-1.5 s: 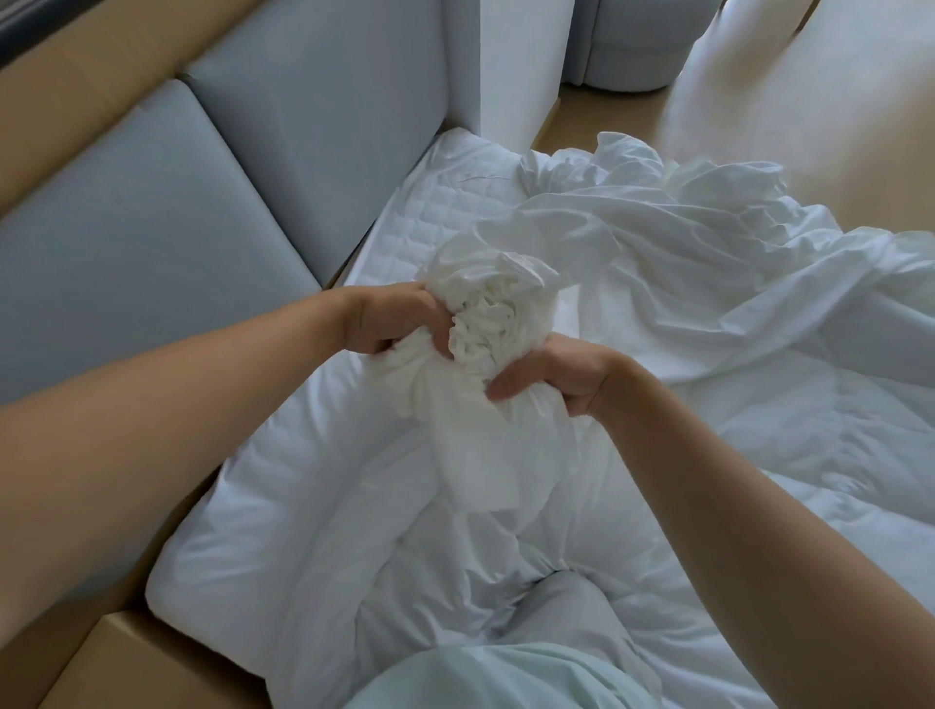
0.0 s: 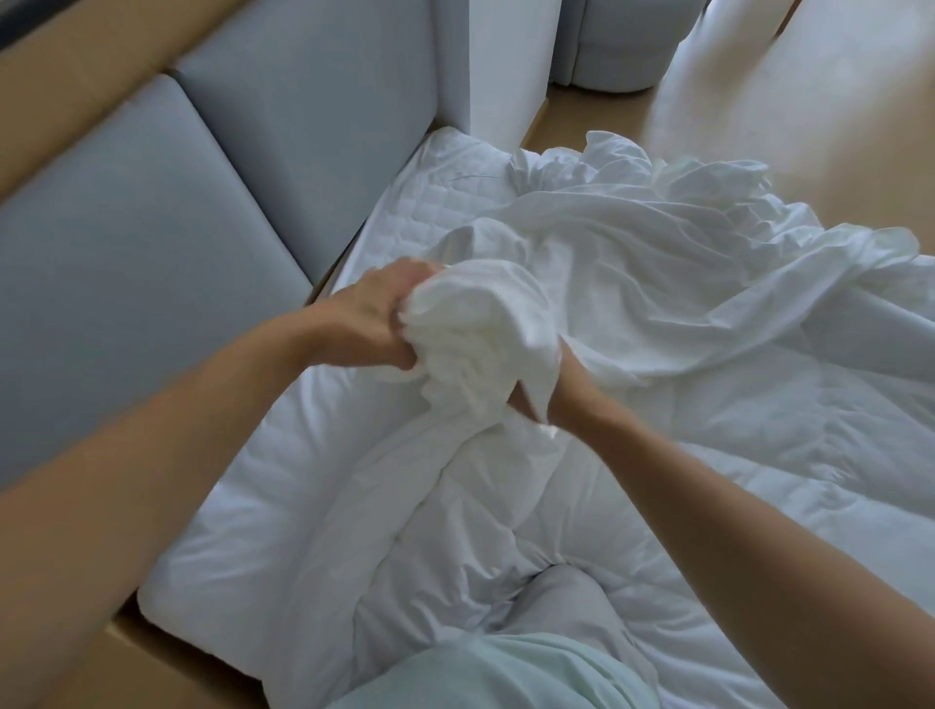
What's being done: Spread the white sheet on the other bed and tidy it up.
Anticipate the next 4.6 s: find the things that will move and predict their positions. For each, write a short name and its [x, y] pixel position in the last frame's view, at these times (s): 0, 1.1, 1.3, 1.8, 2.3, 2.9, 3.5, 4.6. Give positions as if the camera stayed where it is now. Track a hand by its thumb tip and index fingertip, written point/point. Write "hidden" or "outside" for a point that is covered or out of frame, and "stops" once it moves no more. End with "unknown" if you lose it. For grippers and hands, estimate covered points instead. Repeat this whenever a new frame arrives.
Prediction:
white sheet (duvet cover): [614, 270] [561, 309] [566, 308] [546, 314] [424, 375] [382, 417] [447, 408] [464, 368]
white quilted duvet: [745, 439] [745, 439] [745, 439] [745, 439] [745, 439] [543, 562] [646, 590] [639, 573]
left hand: [414, 363]/[455, 295] [368, 443]/[392, 415] [376, 443]/[404, 410] [361, 444]/[394, 408] [310, 471]/[340, 421] [323, 501]/[344, 464] [333, 511]/[353, 470] [343, 465]/[370, 449]
right hand: [493, 377]/[496, 371] [413, 468]/[398, 438] [415, 412]/[418, 413] [384, 442]/[390, 410] [292, 561]/[301, 552] [334, 640]/[333, 618] [450, 508]/[468, 477] [413, 528]/[434, 528]

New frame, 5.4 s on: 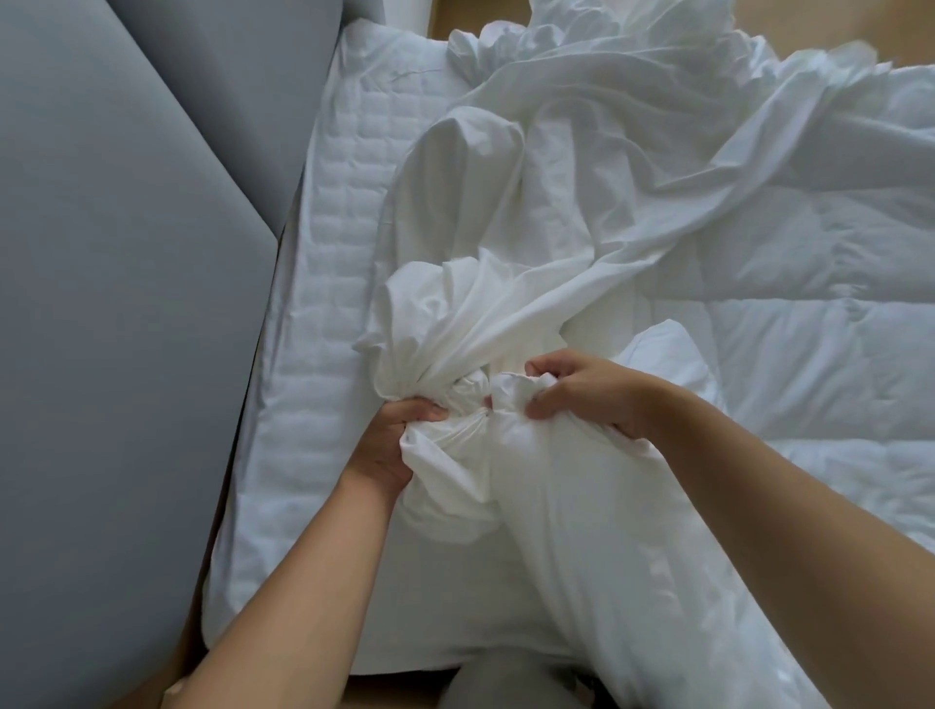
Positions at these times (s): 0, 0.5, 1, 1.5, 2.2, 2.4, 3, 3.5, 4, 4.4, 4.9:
white sheet (duvet cover): [548, 227] [543, 228] [526, 242] [524, 240] [551, 237] [572, 229] [602, 226] [607, 254] [596, 274] [581, 275] [554, 334]
white quilted duvet: [774, 395] [754, 378] [735, 392] [746, 395] [782, 406] [836, 416] [883, 440] [900, 436] [898, 438] [913, 445] [863, 486]
left hand: [447, 417]/[470, 381] [434, 412]/[460, 380] [375, 401]/[382, 393] [394, 390]/[411, 402] [436, 410]/[442, 426] [421, 398]/[440, 417] [423, 427]/[435, 413] [408, 438]/[436, 421] [438, 458]/[451, 451] [472, 447]/[465, 469] [313, 528]/[318, 531]
right hand: [532, 415]/[537, 405] [472, 382]/[469, 376] [436, 393]/[434, 380] [442, 371]/[442, 371] [488, 406]/[489, 399] [464, 412]/[468, 437] [501, 433]/[498, 409] [624, 446]/[616, 452] [664, 437]/[636, 471] [614, 445]/[602, 469] [640, 483]/[630, 529]

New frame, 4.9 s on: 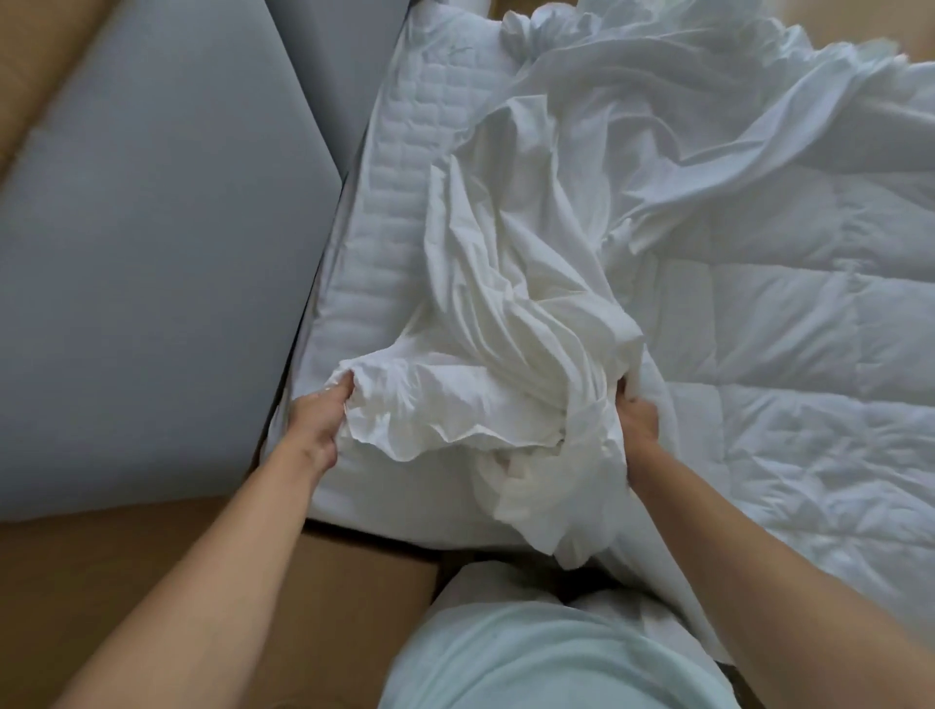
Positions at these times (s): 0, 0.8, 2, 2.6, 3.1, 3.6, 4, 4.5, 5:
white sheet (duvet cover): [555, 241] [574, 281] [542, 278] [534, 293] [589, 271] [555, 279] [566, 264] [542, 282] [543, 272]
white quilted duvet: [789, 373] [772, 359] stops
left hand: [358, 373]/[360, 384] [370, 471]/[367, 478] [349, 503]/[324, 501] [336, 471]/[318, 479] [361, 513]/[343, 492] [358, 528]/[333, 501] [342, 505]/[327, 476] [352, 526]/[348, 490] [370, 520]/[365, 487]
right hand: [614, 370]/[603, 409] [566, 305]/[600, 305] [667, 363]/[673, 381] [506, 392]/[526, 403] [663, 379]/[669, 368] [511, 357]/[524, 361] [656, 411]/[658, 407] [506, 379]/[528, 346] [525, 384]/[536, 386]

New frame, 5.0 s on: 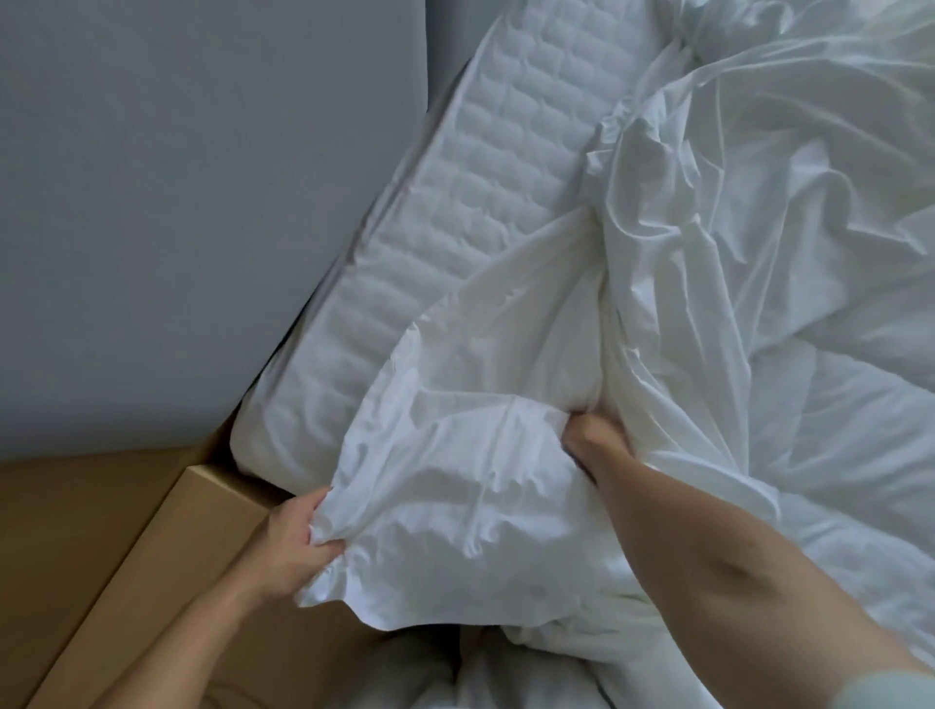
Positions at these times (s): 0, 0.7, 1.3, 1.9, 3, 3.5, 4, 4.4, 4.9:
white sheet (duvet cover): [650, 307] [625, 320] [703, 367] [849, 452] [861, 311] [907, 331] outside [889, 345] [878, 331]
left hand: [355, 549]/[358, 502] [315, 490]/[313, 476] [387, 428]/[373, 423] [470, 436]/[444, 413] [500, 367]/[495, 370] [516, 285]/[512, 308] [635, 464]/[617, 393] [593, 458]/[578, 401] [570, 497]/[611, 406]
right hand: [572, 424]/[581, 427] [422, 487]/[461, 427] [656, 578]/[647, 556] [797, 681]/[820, 625] [795, 428]/[747, 421] [759, 413]/[725, 442] [691, 447]/[660, 471] [659, 423]/[663, 423] [640, 421]/[600, 427]

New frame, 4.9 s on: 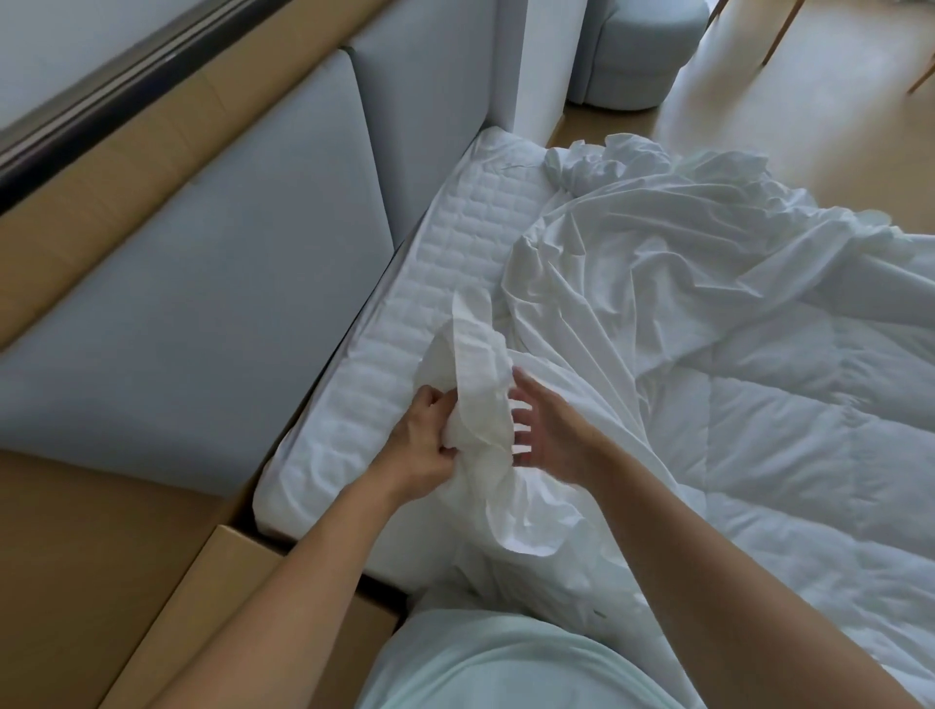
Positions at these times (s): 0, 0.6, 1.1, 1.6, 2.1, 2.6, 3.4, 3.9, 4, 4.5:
white sheet (duvet cover): [599, 322] [600, 330] [609, 336] [634, 332] [630, 327] [632, 331] [635, 338] [636, 333] [636, 339] [636, 330]
left hand: [462, 445]/[476, 385] [453, 413]/[435, 416] [462, 447]/[472, 446] [487, 411]/[471, 392] [490, 403]/[485, 402] [483, 415]/[479, 421] [488, 444]/[492, 414] [482, 416]/[492, 418] [482, 418]/[489, 416] [460, 467]/[435, 476]
right hand: [494, 392]/[483, 407] [494, 377]/[489, 411] [504, 372]/[505, 407] [534, 351]/[541, 403] [508, 382]/[492, 418] [492, 425]/[495, 436] [493, 394]/[482, 425] [526, 443]/[532, 421] [515, 418]/[515, 431] [527, 386]/[508, 412]

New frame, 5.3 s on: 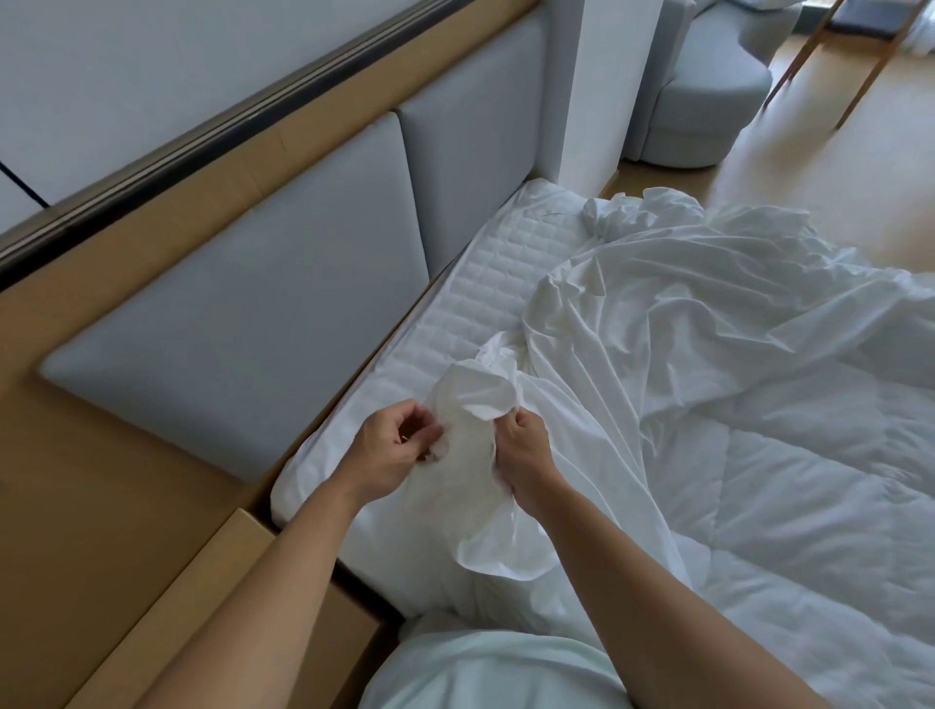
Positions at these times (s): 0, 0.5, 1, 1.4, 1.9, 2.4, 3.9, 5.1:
white sheet (duvet cover): [606, 358] [601, 355] [596, 362] [578, 356] [550, 377] [545, 398] [546, 451] [635, 485]
white quilted duvet: [796, 497] [796, 497] [796, 497] [796, 497] [796, 497] [796, 497] [739, 665] outside
left hand: [441, 425]/[432, 436] [449, 462]/[443, 465] [416, 417]/[441, 404] [388, 408]/[407, 407] [377, 464]/[377, 476] [381, 411]/[385, 398] [515, 515]/[525, 536] [502, 558]/[510, 522]
right hand: [497, 404]/[485, 435] [501, 394]/[487, 428] [504, 383]/[472, 408] [457, 432]/[472, 456] [399, 450]/[400, 463] [531, 582]/[540, 587] [477, 614]/[493, 593] outside

